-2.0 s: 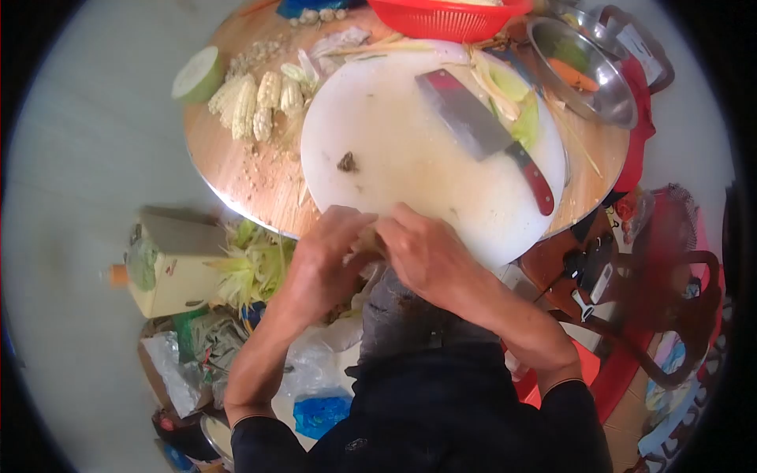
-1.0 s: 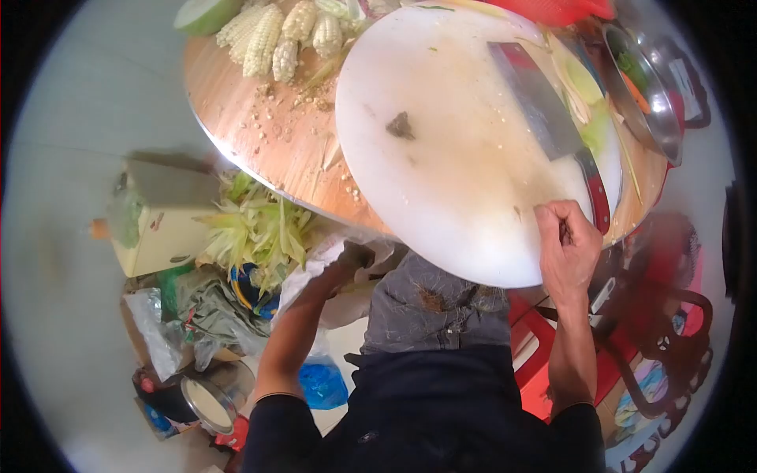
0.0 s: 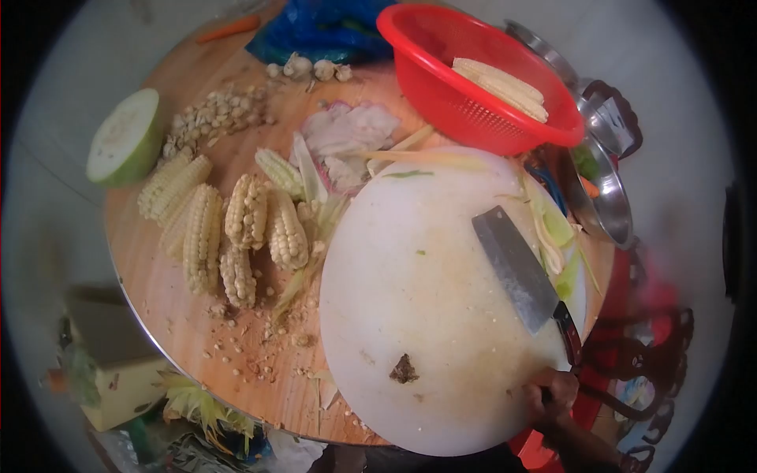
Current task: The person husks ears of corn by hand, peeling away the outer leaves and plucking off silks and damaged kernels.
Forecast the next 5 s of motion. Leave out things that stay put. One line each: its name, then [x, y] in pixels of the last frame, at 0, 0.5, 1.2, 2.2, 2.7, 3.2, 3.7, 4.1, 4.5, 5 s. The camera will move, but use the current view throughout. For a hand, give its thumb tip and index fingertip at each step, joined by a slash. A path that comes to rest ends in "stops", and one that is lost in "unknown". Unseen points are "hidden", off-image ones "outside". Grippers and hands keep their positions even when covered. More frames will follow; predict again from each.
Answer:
ear of corn in green husk: hidden hidden hidden [546, 450] [613, 384] [616, 391] [610, 390] [602, 390] [599, 401] [573, 399]
left hand: [316, 411]/[312, 404] [337, 400]/[332, 391] [322, 429]/[302, 411] [541, 440]/[539, 383] [581, 411]/[595, 394] [626, 396]/[633, 327] [647, 376]/[636, 314] [637, 372]/[617, 311] [609, 356]/[594, 332] [569, 335]/[568, 318]
right hand: [523, 386]/[528, 386] [517, 386]/[528, 387] [536, 409]/[544, 409] outside/[586, 438] [639, 385]/[635, 355] [664, 351]/[662, 321] [659, 326]/[651, 314] [648, 341]/[643, 329] [636, 387]/[647, 389] [612, 406]/[615, 410]

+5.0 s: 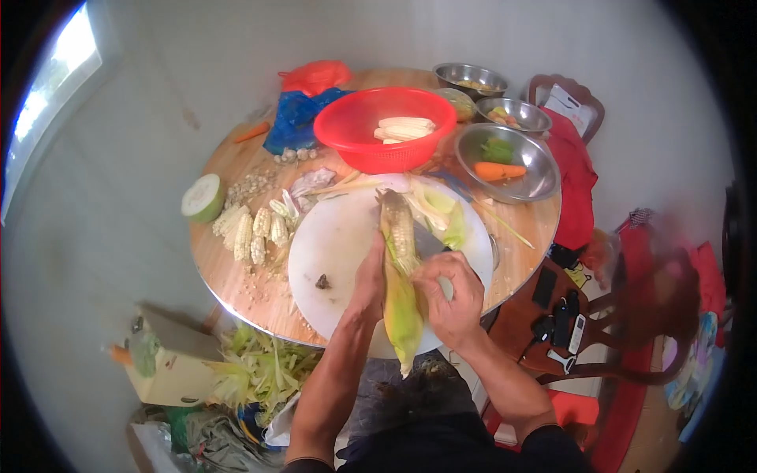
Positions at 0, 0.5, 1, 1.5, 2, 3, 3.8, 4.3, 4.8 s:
ear of corn in green husk: [400, 277] [390, 276] [386, 273] [387, 280] [388, 287] [345, 260] [346, 238] [356, 249] [366, 248]
left hand: [374, 232]/[408, 237] [366, 225]/[396, 230] [360, 226]/[381, 222] [353, 230]/[381, 222] [351, 234]/[388, 223] [315, 212]/[331, 219] [294, 200]/[331, 182] [328, 230]/[347, 212] [348, 234]/[362, 213]
right hand: [422, 272]/[428, 276] [414, 252]/[416, 255] [409, 250]/[424, 228] [385, 286]/[402, 268] [398, 280]/[410, 279] [427, 289]/[430, 292] [367, 284]/[374, 251] [377, 264]/[390, 237] [393, 254]/[401, 250]

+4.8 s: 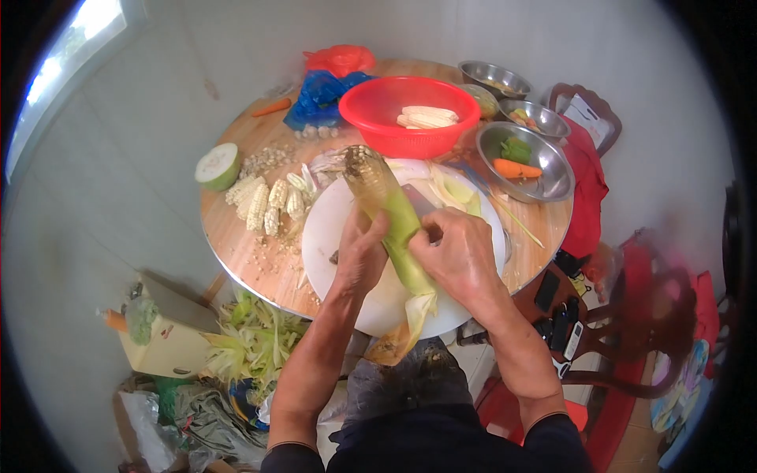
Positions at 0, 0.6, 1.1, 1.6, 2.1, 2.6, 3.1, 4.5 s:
ear of corn in green husk: [393, 222] [404, 224] [427, 220] [422, 225] [433, 227] [402, 223] [353, 217] [384, 213]
left hand: [377, 206]/[390, 189] [398, 213]/[398, 189] [430, 228]/[422, 189] [430, 207]/[420, 194] [436, 213]/[429, 184] [377, 184]/[388, 184] [316, 172]/[338, 182] [357, 177]/[376, 166]
right hand: [419, 231]/[426, 229] [429, 225]/[431, 213] [453, 216]/[453, 207] [455, 224]/[452, 217] [454, 196]/[451, 207] [471, 226]/[451, 238] [449, 300]/[437, 312] [434, 200]/[433, 196]

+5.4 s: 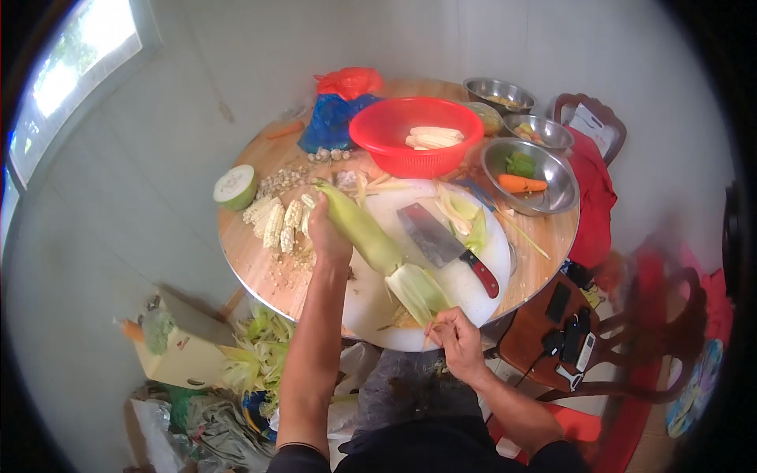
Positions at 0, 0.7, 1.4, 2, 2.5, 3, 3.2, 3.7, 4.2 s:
ear of corn in green husk: [360, 231] [375, 229] [368, 230] [380, 214] [384, 218] [381, 220] [367, 219] [372, 223] [380, 224]
left hand: [319, 196]/[336, 191] [354, 194]/[360, 178] [356, 198]/[361, 204] [379, 206]/[380, 177] [379, 218]/[383, 193] [356, 199]/[373, 187] [328, 192]/[350, 182] [337, 197]/[369, 188] [378, 204]/[375, 186]
right hand: [438, 321]/[437, 322] [412, 207]/[405, 209] [468, 269]/[461, 290] [431, 278]/[420, 268] [411, 216]/[411, 208] [462, 208]/[452, 210] [441, 257]/[431, 265] [408, 217]/[406, 222] [398, 215]/[397, 206]

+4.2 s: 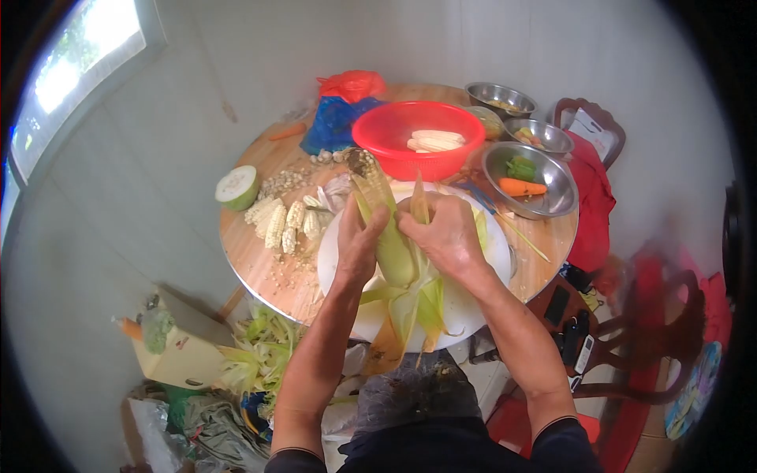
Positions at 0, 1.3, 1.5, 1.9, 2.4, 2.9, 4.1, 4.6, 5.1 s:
ear of corn in green husk: [384, 225] [419, 233] [420, 233] [424, 235] [420, 236] [418, 227] [402, 216] [345, 204] [357, 197]
left hand: [383, 205]/[380, 187] [402, 213]/[424, 194] [404, 216]/[424, 199] [413, 220]/[423, 190] [428, 232]/[421, 192] [432, 221]/[424, 196] [404, 200]/[408, 187] [316, 173]/[337, 169] [335, 170]/[358, 167]
right hand: [402, 216]/[402, 207] [433, 183]/[432, 185] [441, 183]/[438, 187] [452, 189]/[450, 194] [443, 182]/[430, 180] [438, 177]/[430, 175] [448, 182]/[438, 181] [440, 253]/[435, 265] [397, 225]/[401, 216]

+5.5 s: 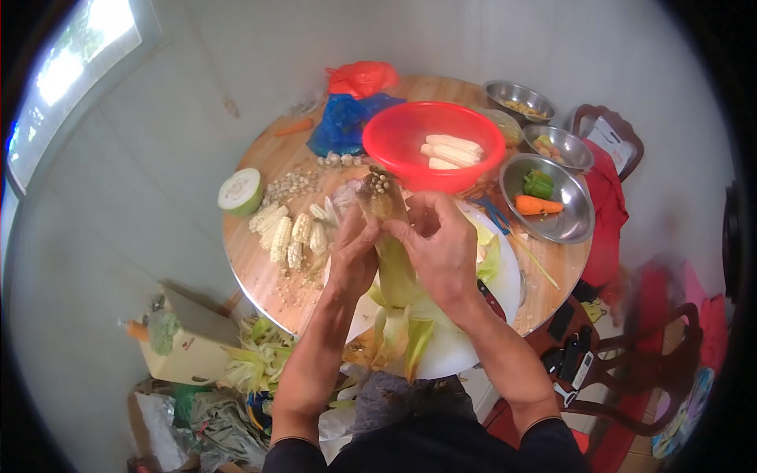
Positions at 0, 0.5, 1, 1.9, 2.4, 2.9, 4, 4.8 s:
ear of corn in green husk: [389, 240] [391, 241] [356, 232] [377, 225] [388, 238] [397, 242] [398, 234] [348, 214]
left hand: [372, 221]/[377, 190] [379, 208]/[386, 188] [324, 190]/[347, 191] [388, 233]/[381, 207] [393, 252]/[398, 219] [411, 264]/[409, 219] [400, 250]/[410, 223] [322, 189]/[346, 180]
right hand: [389, 224]/[408, 211] [419, 239]/[418, 241] [431, 328]/[427, 337] [381, 283]/[397, 251] [388, 210]/[402, 186] [408, 199]/[417, 196] [443, 252]/[441, 240] [408, 328]/[400, 328]

